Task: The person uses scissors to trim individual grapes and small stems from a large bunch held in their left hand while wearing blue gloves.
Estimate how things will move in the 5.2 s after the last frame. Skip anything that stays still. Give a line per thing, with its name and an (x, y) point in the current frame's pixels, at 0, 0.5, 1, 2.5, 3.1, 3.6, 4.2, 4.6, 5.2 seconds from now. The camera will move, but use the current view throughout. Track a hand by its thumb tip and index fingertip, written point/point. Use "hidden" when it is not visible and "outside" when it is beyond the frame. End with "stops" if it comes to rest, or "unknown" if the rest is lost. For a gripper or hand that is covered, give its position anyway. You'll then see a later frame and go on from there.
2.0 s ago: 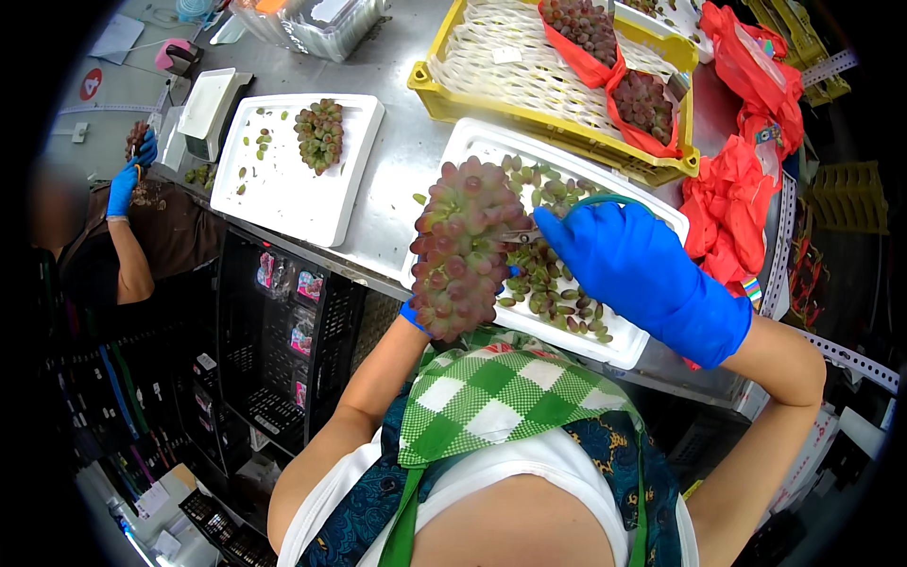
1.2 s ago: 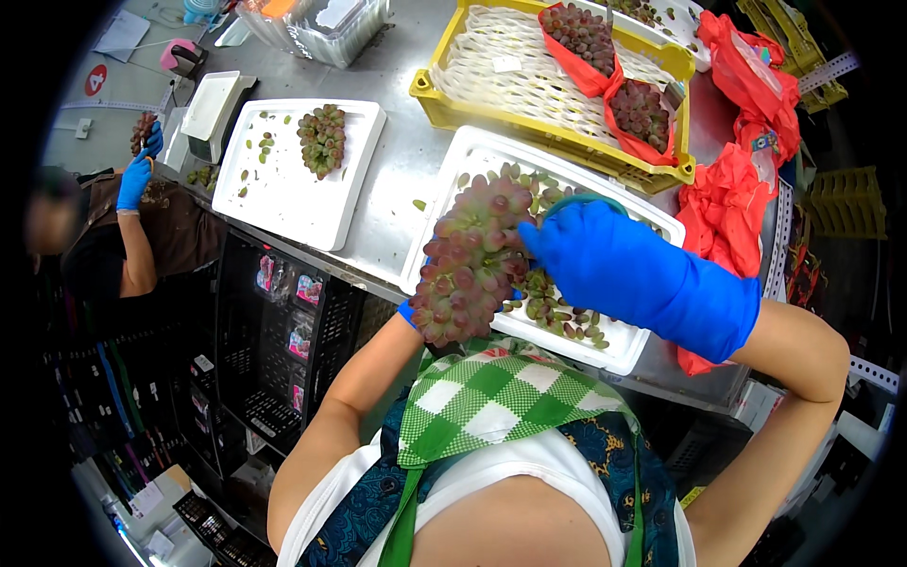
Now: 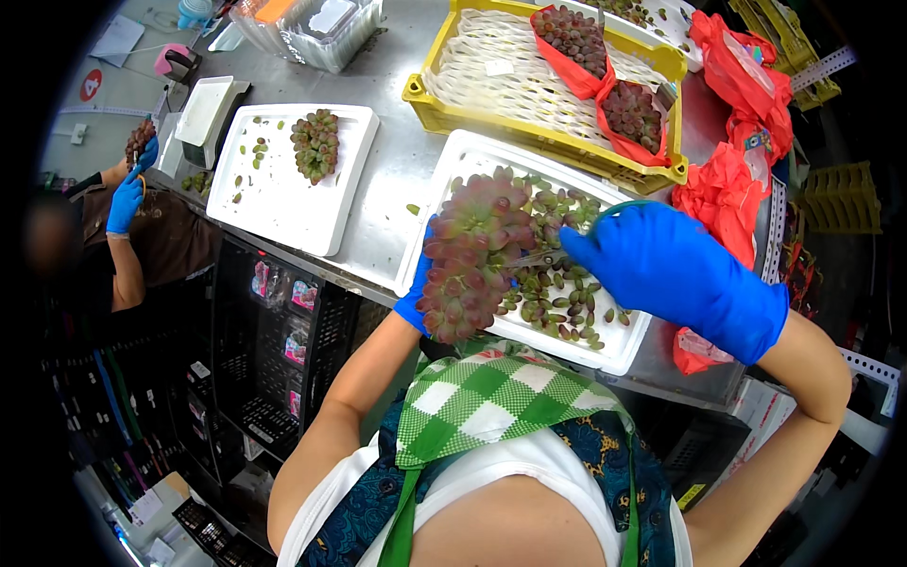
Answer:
yellow and green handled scissors: (553, 257) (558, 261) (562, 264) (562, 269) (562, 256) (610, 255) (509, 225) (531, 239) (537, 229)
left hand: (496, 241)/(501, 202) (441, 225)/(474, 212) (428, 239)/(459, 232) (442, 239)/(447, 252) (425, 230)/(462, 222) (427, 224)/(464, 211) (434, 233)/(473, 220) (472, 241)/(488, 210) (473, 241)/(468, 195)
right hand: (601, 280)/(582, 258) (590, 291)/(574, 249) (595, 285)/(585, 256) (592, 289)/(576, 260) (582, 282)/(569, 238) (617, 280)/(616, 229) (511, 249)/(516, 197) (528, 251)/(534, 199) (575, 225)/(552, 196)

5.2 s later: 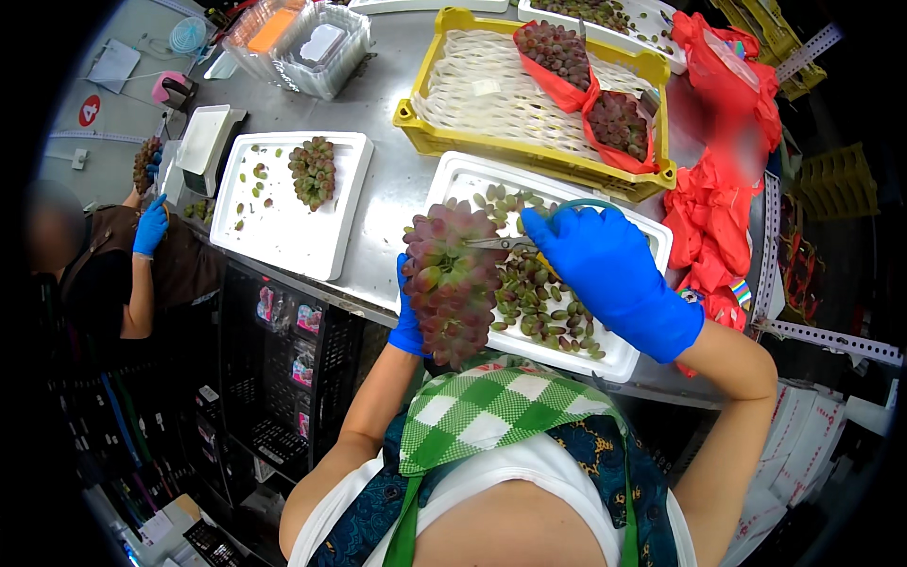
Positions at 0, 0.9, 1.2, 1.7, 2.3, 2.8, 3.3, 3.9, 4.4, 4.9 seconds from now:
large bunch of red grapes: (452, 279) (462, 282) (465, 282) (463, 276) (457, 277) (452, 277) (458, 280) (453, 279) (435, 266) (445, 269)
yellow and green handled scissors: (527, 245) (530, 243) (533, 244) (535, 241) (519, 244) (545, 240) (531, 247) (572, 251) (533, 300) (531, 285)
left hand: (468, 260)/(461, 216) (444, 243)/(478, 215) (438, 245)/(473, 224) (429, 240)/(472, 226) unknown
right hand: (564, 239)/(540, 212) (563, 240)/(540, 216) (562, 243)/(542, 222) (571, 239)/(549, 211) (543, 258)/(547, 255) (572, 241)/(562, 218) (553, 243)/(549, 230) (596, 265)/(597, 254) (539, 307)/(532, 268) (557, 305)/(536, 263)

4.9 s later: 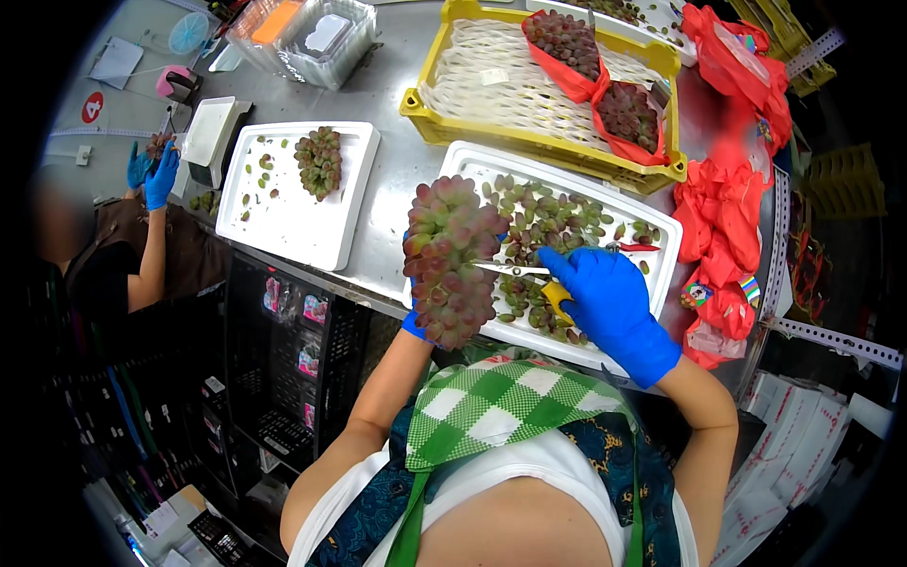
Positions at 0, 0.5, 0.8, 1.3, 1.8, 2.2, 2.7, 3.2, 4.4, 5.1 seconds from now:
large bunch of red grapes: (452, 259) (449, 251) (461, 234) (459, 238) (458, 251) (455, 255) (456, 254) (468, 238) hidden (479, 259)
yellow and green handled scissors: (539, 276) (574, 276) (532, 292) (508, 277) (548, 270) (551, 273) (557, 270) (596, 252) (553, 242) (548, 216)
left hand: (456, 233)/(483, 209) (443, 231)/(458, 207) (410, 226)/(450, 204) (409, 234)/(442, 213) (426, 229)/(455, 204) (440, 230)/(460, 199) (434, 230)/(459, 207) (423, 223)/(462, 207) unknown
right hand: (565, 297)/(543, 254) (583, 300)/(580, 259) (525, 302)/(527, 264) (499, 286)/(504, 255) (561, 278)/(563, 236) (575, 292)/(551, 248) (584, 289)/(559, 246) (574, 271)/(587, 239) (523, 246)/(544, 198) (543, 231)/(537, 182)

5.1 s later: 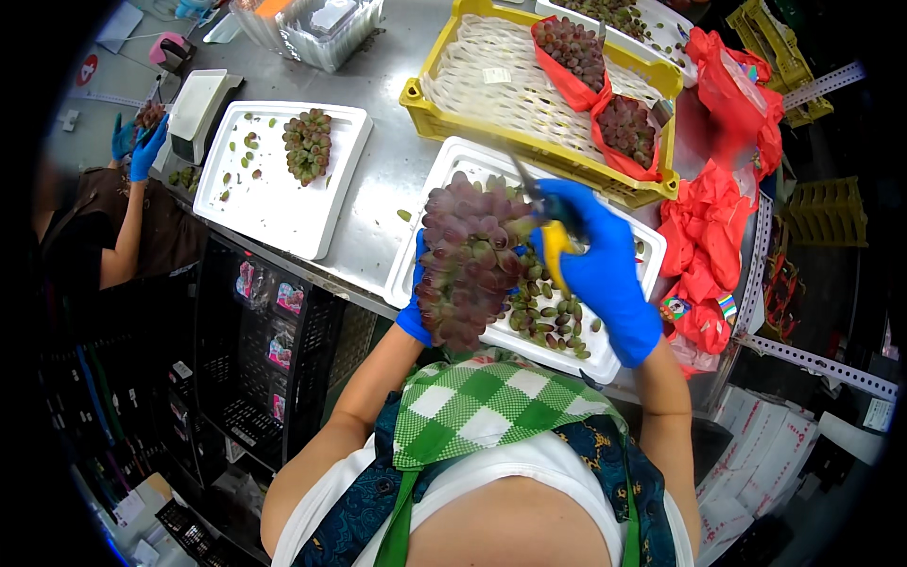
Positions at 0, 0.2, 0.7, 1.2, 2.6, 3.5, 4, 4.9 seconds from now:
large bunch of red grapes: (469, 258) (463, 254) (461, 258) (436, 253) (459, 255) (468, 261) (474, 260) (499, 257)
yellow and green handled scissors: (548, 223) (556, 229) (535, 233) (540, 252) (535, 237) (539, 259) (539, 255) (574, 260)
left hand: (466, 234)/(489, 209) (479, 237)/(490, 199) (465, 226)/(485, 193) (475, 244)/(485, 206) (468, 233)/(484, 201) (466, 234)/(486, 210) (464, 236)/(487, 215) (472, 224)/(518, 213)
right hand: (542, 236)/(542, 187) (548, 244)/(553, 198) (507, 246)/(522, 216) (566, 278)/(545, 222) (563, 240)/(551, 212) (569, 274)/(558, 232) (569, 255)/(560, 229) (597, 288)/(588, 247)

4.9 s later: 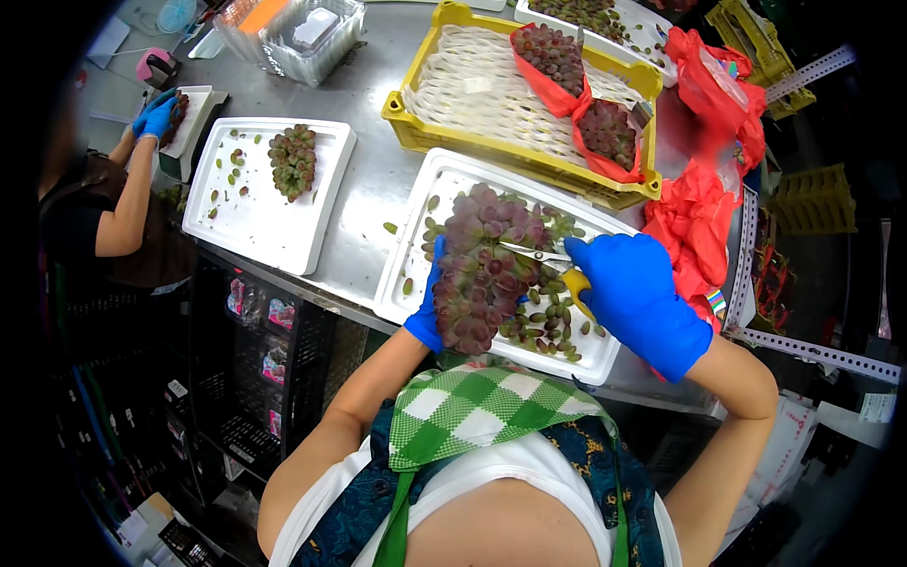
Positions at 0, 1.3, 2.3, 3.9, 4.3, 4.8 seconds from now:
large bunch of red grapes: (486, 265) (503, 277) (500, 264) hidden (508, 270) (502, 264)
left hand: (458, 233)/(503, 220) (459, 241)/(515, 248) (453, 243)/(497, 238) unknown
right hand: (584, 290)/(573, 250) (571, 293)/(560, 252) (588, 281)/(587, 280) (589, 281)/(588, 273) (581, 273)/(582, 267) (600, 284)/(588, 263)

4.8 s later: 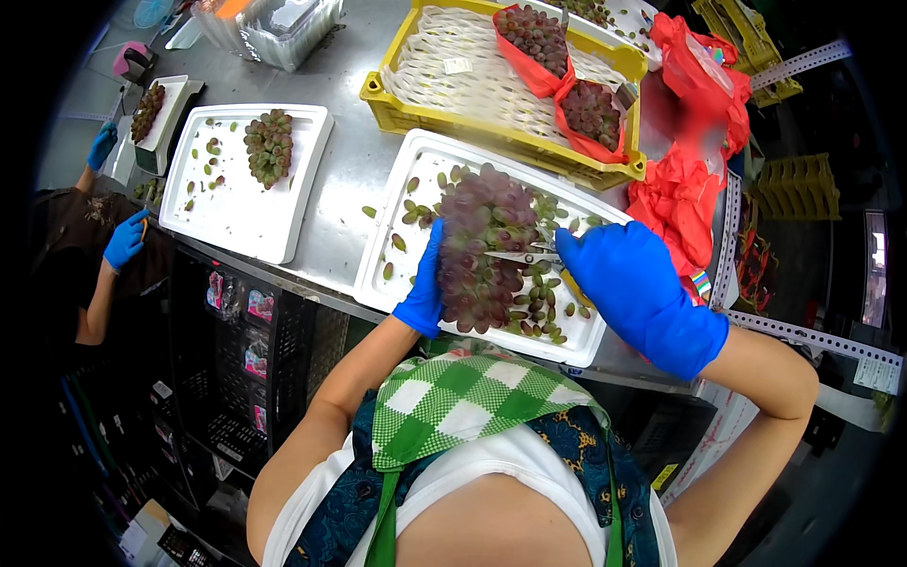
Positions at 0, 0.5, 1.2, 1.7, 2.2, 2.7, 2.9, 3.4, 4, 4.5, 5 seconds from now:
large bunch of red grapes: (483, 247) (465, 238) (454, 234) (440, 233) (441, 234) (441, 235) (441, 235) (443, 236) (446, 234) (447, 233) (460, 238)
yellow and green handled scissors: (551, 261) (539, 246) (556, 252) (527, 274) (523, 281) (515, 284) (515, 281) (515, 275) (523, 283) (453, 259) (530, 265)
left hand: (440, 220)/(490, 220) (420, 239)/(457, 223) (397, 232)/(441, 210) (383, 235)/(424, 212) unknown
right hand: (585, 265)/(573, 245) (490, 268)/(521, 239) (510, 258)/(530, 233) (548, 296)/(535, 244) (540, 305)/(544, 273) (525, 304)/(542, 288) (521, 302)/(534, 283) (530, 301)/(533, 275) (530, 305)/(518, 255) (467, 280)/(464, 227) (572, 264)/(534, 229)

